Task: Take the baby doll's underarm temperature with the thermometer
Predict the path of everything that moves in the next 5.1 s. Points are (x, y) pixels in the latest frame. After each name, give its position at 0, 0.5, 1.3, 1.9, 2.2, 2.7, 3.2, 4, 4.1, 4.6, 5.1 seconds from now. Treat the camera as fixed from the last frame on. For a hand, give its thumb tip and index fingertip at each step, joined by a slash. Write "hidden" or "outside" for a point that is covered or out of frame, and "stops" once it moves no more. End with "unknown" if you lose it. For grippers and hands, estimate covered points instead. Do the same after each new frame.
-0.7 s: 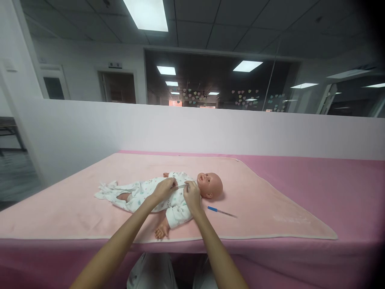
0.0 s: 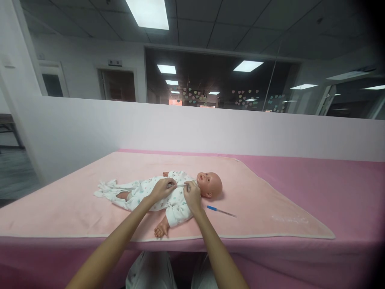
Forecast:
left hand: (177, 185)/(177, 186) (177, 184)/(177, 186) (176, 185)/(177, 186) (164, 189)/(166, 189) (163, 189)/(164, 189) (165, 187)/(164, 187) (168, 190)/(170, 190) (165, 185)/(164, 190) (166, 189)/(164, 191) (181, 194)/(184, 183) (158, 178)/(168, 175)
right hand: (188, 186)/(184, 184) (188, 186)/(183, 184) (188, 186)/(183, 185) (188, 187)/(183, 185) (188, 187)/(184, 185) (188, 187)/(184, 185) (189, 187)/(184, 185) (191, 189)/(186, 187) (196, 191)/(192, 187) (222, 212)/(221, 210) (233, 212)/(230, 215)

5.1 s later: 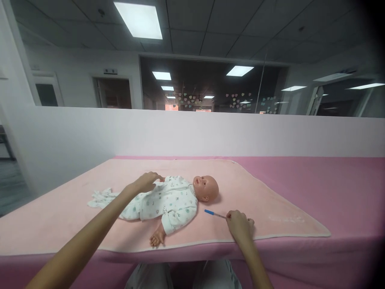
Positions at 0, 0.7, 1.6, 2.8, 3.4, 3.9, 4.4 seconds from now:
glass thermometer with blue end: (220, 215) (221, 193) hidden hidden hidden hidden hidden
left hand: (154, 184)/(164, 181) (182, 185)/(181, 188) (183, 176)/(182, 181) (177, 177)/(176, 180) stops
right hand: (231, 216)/(228, 219) (230, 201)/(228, 203) (182, 177)/(183, 174) (189, 184)/(186, 189) (203, 171)/(198, 178) stops

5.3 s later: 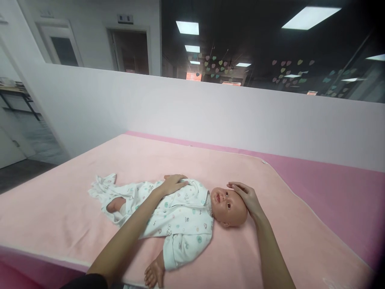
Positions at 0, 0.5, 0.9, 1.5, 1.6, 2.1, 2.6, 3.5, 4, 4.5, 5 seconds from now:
glass thermometer with blue end: hidden hidden hidden hidden hidden hidden (263, 267) (251, 252) stops
white patterned baby onesie: (162, 214) (159, 212) (158, 209) (157, 211) (156, 212) (156, 212) (156, 209) stops
left hand: (188, 182)/(189, 180) (197, 187)/(198, 187) (200, 206)/(201, 202) (193, 192)/(197, 193) (193, 192)/(197, 193) (191, 190)/(195, 191) (196, 194)/(200, 193) (199, 202)/(199, 204) (197, 200)/(198, 204) (199, 202)/(201, 207) (200, 202)/(200, 206)
right hand: (233, 186)/(229, 185) (202, 213)/(197, 209) (206, 210)/(203, 215) (193, 192)/(186, 190) unknown

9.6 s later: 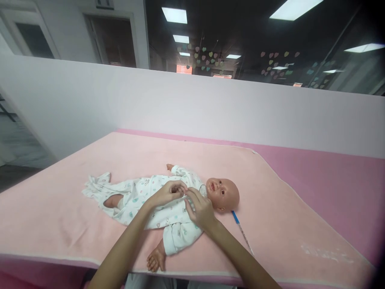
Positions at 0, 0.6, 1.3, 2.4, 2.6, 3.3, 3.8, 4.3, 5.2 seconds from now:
left hand: (186, 193)/(188, 192) (185, 195)/(188, 190) (184, 198)/(188, 196) (184, 200)/(187, 191) (185, 201)/(186, 189) (183, 199)/(185, 194) (170, 196)/(172, 197) (166, 197)/(167, 201) (167, 201)/(170, 198)
right hand: (189, 201)/(186, 193) (187, 203)/(186, 198) (188, 202)/(187, 200) (188, 200)/(189, 201) (189, 200)/(187, 200) (185, 201)/(185, 201) (174, 202)/(171, 195) (170, 205)/(169, 204) (171, 202)/(169, 201)

